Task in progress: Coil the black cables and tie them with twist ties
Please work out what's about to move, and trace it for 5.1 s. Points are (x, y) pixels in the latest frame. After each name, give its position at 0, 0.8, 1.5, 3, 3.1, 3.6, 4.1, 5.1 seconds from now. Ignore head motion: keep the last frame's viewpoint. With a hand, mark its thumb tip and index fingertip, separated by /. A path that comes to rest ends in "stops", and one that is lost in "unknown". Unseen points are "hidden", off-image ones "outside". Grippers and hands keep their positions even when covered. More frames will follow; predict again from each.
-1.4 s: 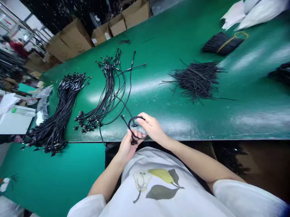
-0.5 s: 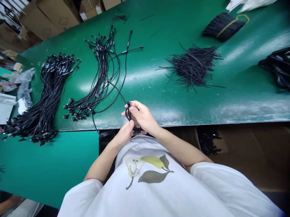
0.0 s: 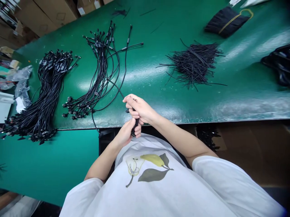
black cable: (135, 122) (149, 118) (150, 129) (143, 103) (145, 103) (143, 118) (127, 104) (133, 108)
black twist tie: hidden hidden hidden (141, 106) (142, 105) (134, 107) (126, 108) (133, 113)
left hand: (136, 116)/(141, 123) (146, 122)/(145, 130) (155, 127)/(151, 135) (143, 106)/(146, 102) (143, 108)/(146, 106) (146, 119)/(145, 122) (119, 104)/(132, 103) (133, 115)/(134, 113)
right hand: (125, 96)/(126, 101) (148, 123)/(144, 124) (154, 127)/(156, 127) (147, 111)/(145, 113) (145, 115)/(142, 114) (145, 122)/(146, 120) (129, 106)/(133, 111) (132, 111)/(137, 117)

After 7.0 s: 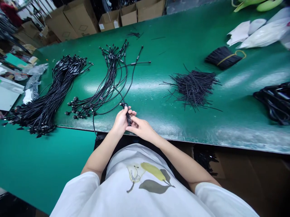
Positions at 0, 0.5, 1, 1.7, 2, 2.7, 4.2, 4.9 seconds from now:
black cable: (127, 115) (130, 113) (126, 109) (153, 118) outside hidden hidden hidden
black cable: (113, 86) (113, 86) (113, 86) (113, 86) (113, 86) (113, 86) (81, 74) (106, 114)
left hand: (127, 105)/(130, 108) (129, 103)/(133, 103) (127, 102)/(133, 107) (151, 118)/(154, 122) (121, 117)/(120, 110) (125, 114)/(125, 109) (48, 132)/(54, 137) (72, 120)/(77, 117)
right hand: (126, 128)/(131, 127) (131, 124)/(134, 125) (138, 122)/(136, 118) (151, 116)/(150, 114) (279, 90)/(274, 90) (128, 100)/(121, 98) (98, 55)/(99, 63) (138, 105)/(140, 107)

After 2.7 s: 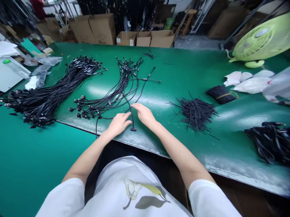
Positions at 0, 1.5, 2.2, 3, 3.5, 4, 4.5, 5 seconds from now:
black cable: (124, 95) (99, 76) (113, 119) (114, 118) (131, 131) (132, 128) (128, 124) (138, 130)
left hand: (131, 123)/(132, 118) (57, 125)/(60, 131) (87, 118)/(93, 117) (96, 126)/(98, 128) (130, 136)/(133, 139) (125, 127)/(127, 136) (121, 122)/(125, 125) (114, 132)/(116, 136)
right hand: (137, 110)/(130, 107) (133, 67)/(129, 73) (151, 118)/(150, 120) (166, 117)/(162, 115) (136, 142)/(134, 147) (137, 121)/(136, 126) (133, 132)/(139, 116) (171, 120)/(166, 119)

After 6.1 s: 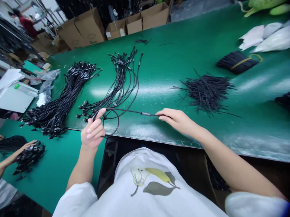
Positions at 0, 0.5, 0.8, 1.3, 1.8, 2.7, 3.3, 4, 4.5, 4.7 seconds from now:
black cable: (116, 116) (134, 123) (114, 111) (121, 119) (138, 123) (142, 135) (151, 140) (152, 138) (153, 139) (154, 140)
left hand: (95, 118)/(104, 111) (138, 133)/(139, 137) (97, 109)/(101, 111) (118, 119)/(124, 120) (132, 127)/(134, 135) (149, 149)/(151, 142) (150, 144)/(154, 149) (151, 139)/(151, 140) (158, 137)/(156, 144) (160, 137)/(156, 144)
right hand: (159, 117)/(155, 115) (142, 135)/(141, 138) (156, 122)/(154, 124) (149, 137)/(153, 140) (141, 116)/(140, 121) (137, 125)/(136, 126) (151, 127)/(147, 129) (154, 141)/(156, 137) (158, 139)/(157, 137) (158, 140)/(157, 138)

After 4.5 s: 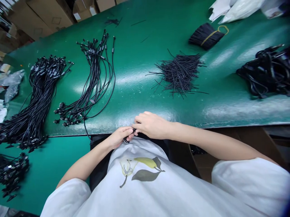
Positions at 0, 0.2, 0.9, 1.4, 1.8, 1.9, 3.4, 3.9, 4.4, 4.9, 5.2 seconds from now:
black cable: (131, 133) (133, 133) (131, 124) (136, 118) (124, 114) (126, 115) (116, 113) (111, 125) (112, 120) (112, 120) (118, 134)
black twist tie: hidden hidden hidden (152, 96) (127, 115) (123, 117) hidden (110, 124) (112, 120) hidden hidden
left hand: (134, 130)/(135, 136) (137, 130)/(135, 136) (130, 123)/(133, 124) (134, 119)/(136, 115) (121, 116)/(128, 113) (121, 117)/(128, 113) (114, 113)/(118, 114) (102, 109)/(117, 117) (109, 117)/(119, 116) (114, 120)/(120, 116) (121, 124)/(123, 128)
right hand: (135, 132)/(136, 130) (137, 132)/(137, 130) (186, 64)/(183, 67) (155, 96)/(149, 93) (130, 118)/(132, 117) (129, 119)/(130, 120) (119, 116)/(121, 117) (112, 122)/(119, 127) (115, 118)/(119, 124) (121, 115)/(123, 117) (116, 120)/(112, 117)

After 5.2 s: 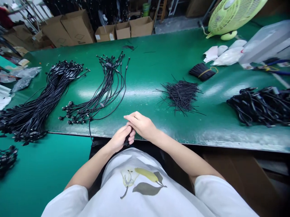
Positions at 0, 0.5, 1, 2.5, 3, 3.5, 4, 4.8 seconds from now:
black cable: (128, 134) (131, 129) (123, 115) (134, 132) (125, 117) (126, 115) (125, 113) (127, 113)
left hand: (134, 124)/(133, 129) (133, 122)/(134, 126) (123, 111)/(124, 112) (137, 130)/(139, 135) (129, 111)/(129, 114) (121, 111)/(129, 114) (122, 111)/(129, 114) (125, 111)/(131, 117)
right hand: (129, 119)/(124, 117) (134, 120)/(131, 115) (130, 124)/(129, 121) (145, 128)/(139, 125) (130, 130)/(133, 133) (130, 128)/(135, 127) (131, 125)/(133, 126) (127, 125)/(130, 126)

